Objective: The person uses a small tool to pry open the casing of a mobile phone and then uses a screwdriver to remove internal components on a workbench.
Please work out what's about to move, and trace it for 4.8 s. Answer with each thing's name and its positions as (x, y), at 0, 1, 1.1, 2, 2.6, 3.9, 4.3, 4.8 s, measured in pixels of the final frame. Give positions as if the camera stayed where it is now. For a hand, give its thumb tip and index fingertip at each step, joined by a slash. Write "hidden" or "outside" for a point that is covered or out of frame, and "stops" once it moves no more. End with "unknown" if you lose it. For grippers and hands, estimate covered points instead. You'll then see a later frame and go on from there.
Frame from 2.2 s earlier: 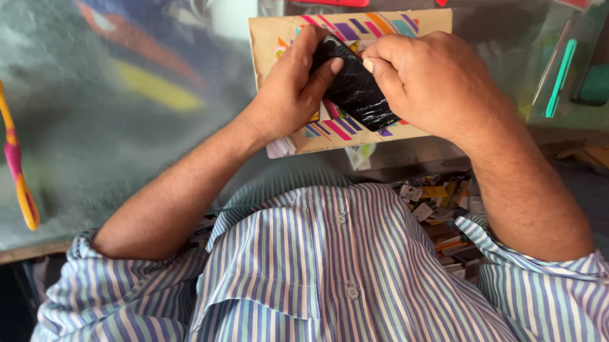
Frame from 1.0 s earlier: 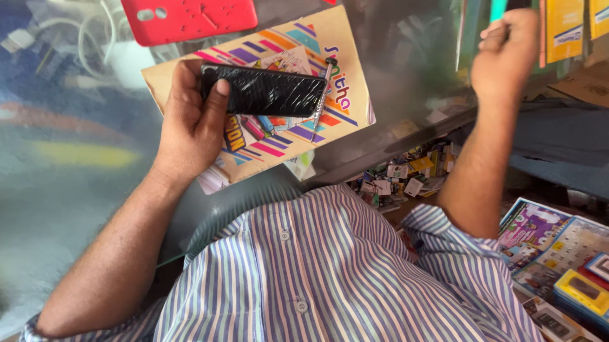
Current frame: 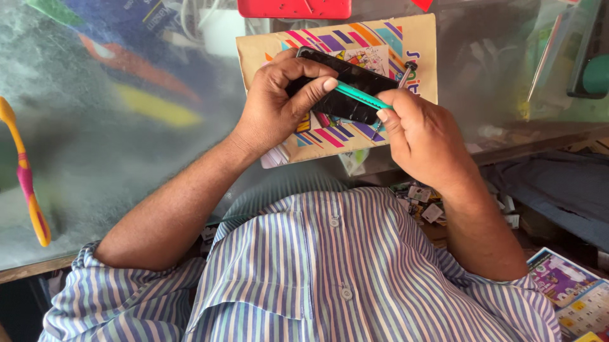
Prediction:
teal utility knife: (364, 97) (366, 102) (367, 100) (503, 56) (386, 107) (343, 116) (435, 57) (376, 108)
small silver screwdriver: (402, 82) (402, 82) (402, 82) (474, 51) (443, 72) stops
left hand: (333, 84)/(331, 79) (334, 88)/(323, 87) (332, 85)/(321, 84) (323, 86)/(317, 61) (339, 118)/(336, 89) (330, 104)/(344, 90) (348, 130)/(349, 113) (332, 117)/(334, 109)
right hand: (382, 111)/(384, 101) (384, 116)/(392, 110) (392, 114)/(395, 108) (486, 79)/(496, 77) (398, 118)/(399, 104) (351, 131)/(334, 114) (425, 68)/(444, 39) (407, 124)/(406, 91)

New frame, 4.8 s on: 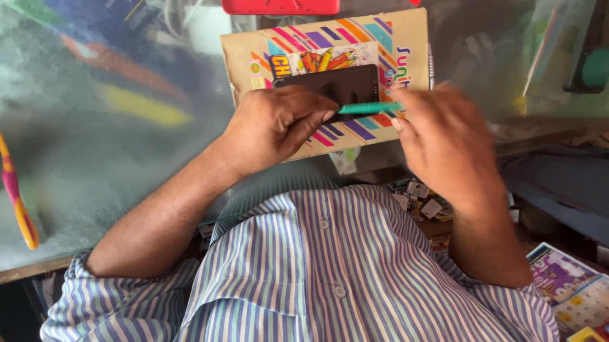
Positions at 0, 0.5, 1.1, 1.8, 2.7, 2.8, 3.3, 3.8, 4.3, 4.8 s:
black smartphone: (333, 88) (333, 88) (336, 99) (328, 84) (314, 75) (311, 74) (305, 74) (303, 74) (310, 76) (312, 77)
teal utility knife: (371, 108) (372, 125) (414, 81) hidden (437, 98) (434, 104) (438, 100) (437, 93) (461, 72) (468, 73)
left hand: (327, 118)/(329, 109) (326, 113)/(325, 108) (313, 130)/(294, 80) (313, 62)/(316, 49) (312, 61)/(309, 48) (312, 60)/(309, 48) (311, 61)/(309, 51) (311, 61)/(309, 49) (313, 63)/(314, 44) (315, 65)/(316, 43)
right hand: (401, 124)/(401, 91) (382, 132)/(391, 129) (405, 97)/(409, 75) (370, 77)/(376, 76) (336, 54)/(345, 59) (333, 52)/(343, 61) (328, 57)/(342, 65) (325, 55)/(336, 58) (327, 54)/(345, 61) (331, 55)/(346, 59)

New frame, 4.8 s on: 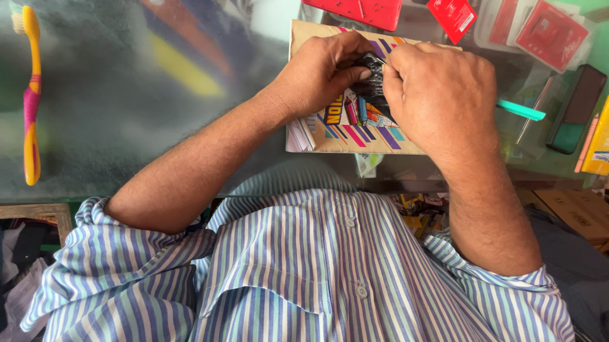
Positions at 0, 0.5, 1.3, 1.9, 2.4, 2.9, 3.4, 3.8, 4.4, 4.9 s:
black smartphone: (374, 82) (379, 84) (387, 96) (397, 99) (378, 90) (375, 83) (388, 96) (380, 94) (393, 102) (385, 102)
teal utility knife: (518, 109) (533, 103) (546, 91) (559, 74) (533, 110) (515, 129) (555, 78) (540, 94) (538, 85) (538, 86)
left hand: (366, 74)/(373, 54) (370, 76)/(375, 58) (371, 67)/(380, 65) (376, 75)/(384, 64) (376, 69)/(378, 61) (371, 79)/(371, 59) (376, 82)/(375, 65) (377, 83)/(372, 69) (372, 85)/(379, 66) (370, 80)/(379, 65)
right hand: (394, 66)/(405, 73) (399, 70)/(409, 73) (394, 71)/(398, 67) (404, 69)/(410, 68) (389, 72)/(407, 81) (389, 75)/(405, 84) (399, 76)/(406, 73) (389, 78)/(404, 77) stops

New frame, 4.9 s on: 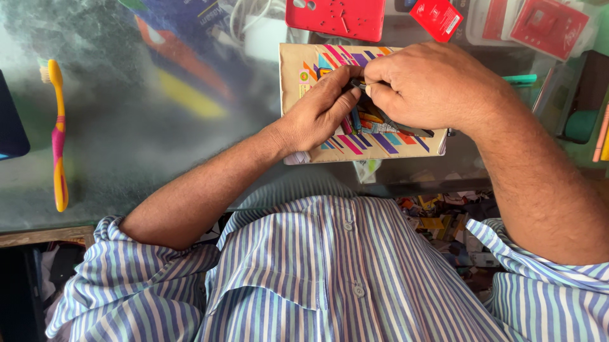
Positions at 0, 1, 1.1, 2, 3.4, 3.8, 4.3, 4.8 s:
black smartphone: (375, 110) (366, 112) (366, 113) (363, 102) (362, 103) (366, 104) (364, 102) (374, 105)
teal utility knife: (519, 81) (514, 86) (513, 86) (489, 137) (477, 150) (508, 107) (493, 133) (498, 157)
left hand: (357, 92)/(366, 77) (349, 93)/(363, 73) (350, 92)/(362, 71) (351, 78)/(363, 78) (352, 82)/(365, 85) (352, 84)/(365, 84) (354, 77)/(363, 84) (355, 82)/(363, 86)
right hand: (373, 87)/(386, 92) (377, 89)/(387, 101) (377, 88)/(386, 101) (377, 92)/(378, 82) (371, 100)/(383, 105) (377, 93)/(382, 96) (377, 94)/(389, 97) (386, 106)/(403, 109)

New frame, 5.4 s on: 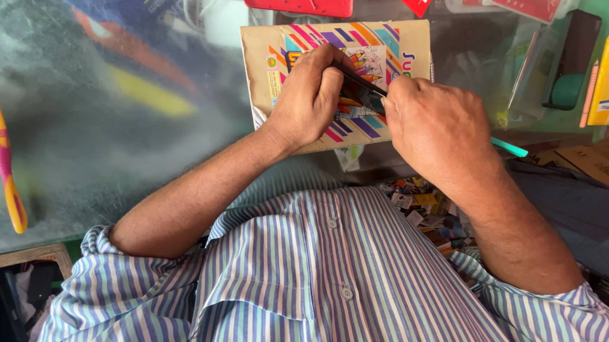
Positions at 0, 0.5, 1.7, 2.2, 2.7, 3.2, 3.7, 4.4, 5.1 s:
black smartphone: (362, 90) (367, 90) (364, 74) (361, 71) (372, 68) (370, 67) (373, 71) (379, 79) (386, 85)
teal utility knife: (508, 147) (523, 158) (483, 163) (491, 160) (494, 159) (491, 156) (491, 154) (502, 155) (507, 150)
left hand: (332, 71)/(343, 71) (330, 69)/(342, 69) (328, 47)/(341, 24) (329, 52)/(329, 13) (341, 91)/(359, 68) (341, 90)/(360, 66) (349, 84)/(364, 62) (350, 92)/(364, 73) (350, 93)/(366, 71)
right hand: (386, 101)/(405, 106) (402, 112)/(422, 112) (402, 105)/(409, 113) (398, 92)/(411, 103) (400, 88)/(412, 98) (396, 89)/(409, 99) (395, 90)/(409, 100) (399, 100)/(416, 107) (438, 106)/(448, 106)

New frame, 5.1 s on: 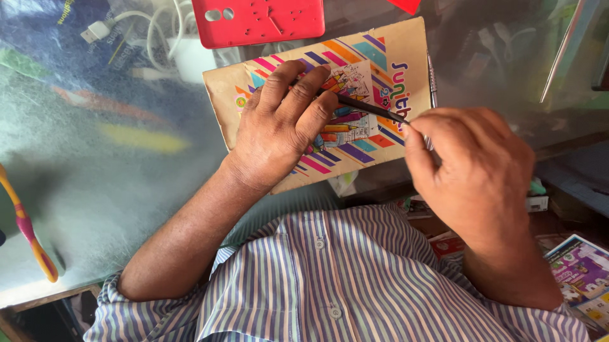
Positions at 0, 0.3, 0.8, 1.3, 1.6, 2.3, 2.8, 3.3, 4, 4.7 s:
black smartphone: (356, 104) (350, 103) (350, 100) (350, 103) (354, 103) (356, 102) (343, 96) (311, 88) (310, 82) (309, 70)
teal utility knife: (500, 173) (502, 172) (499, 181) (541, 169) (553, 166) (570, 156) (552, 142) (493, 173) (470, 187) (460, 191)
left hand: (319, 117)/(329, 93) (319, 119)/(328, 93) (320, 114)/(331, 89) (322, 114)/(331, 90) (321, 116)/(334, 89) (322, 118)/(334, 91) (310, 104)/(319, 85) (304, 86)/(245, 36) (314, 93)/(271, 48) (318, 97)/(254, 29)
right hand: (411, 127)/(420, 128) (371, 117)/(384, 119) (368, 122)/(384, 126) (392, 125)/(409, 127) (398, 125)/(416, 123) (409, 124)/(424, 121) (402, 114)/(403, 102) (372, 110)/(386, 117) (356, 121)/(368, 127) (347, 124)/(359, 127)

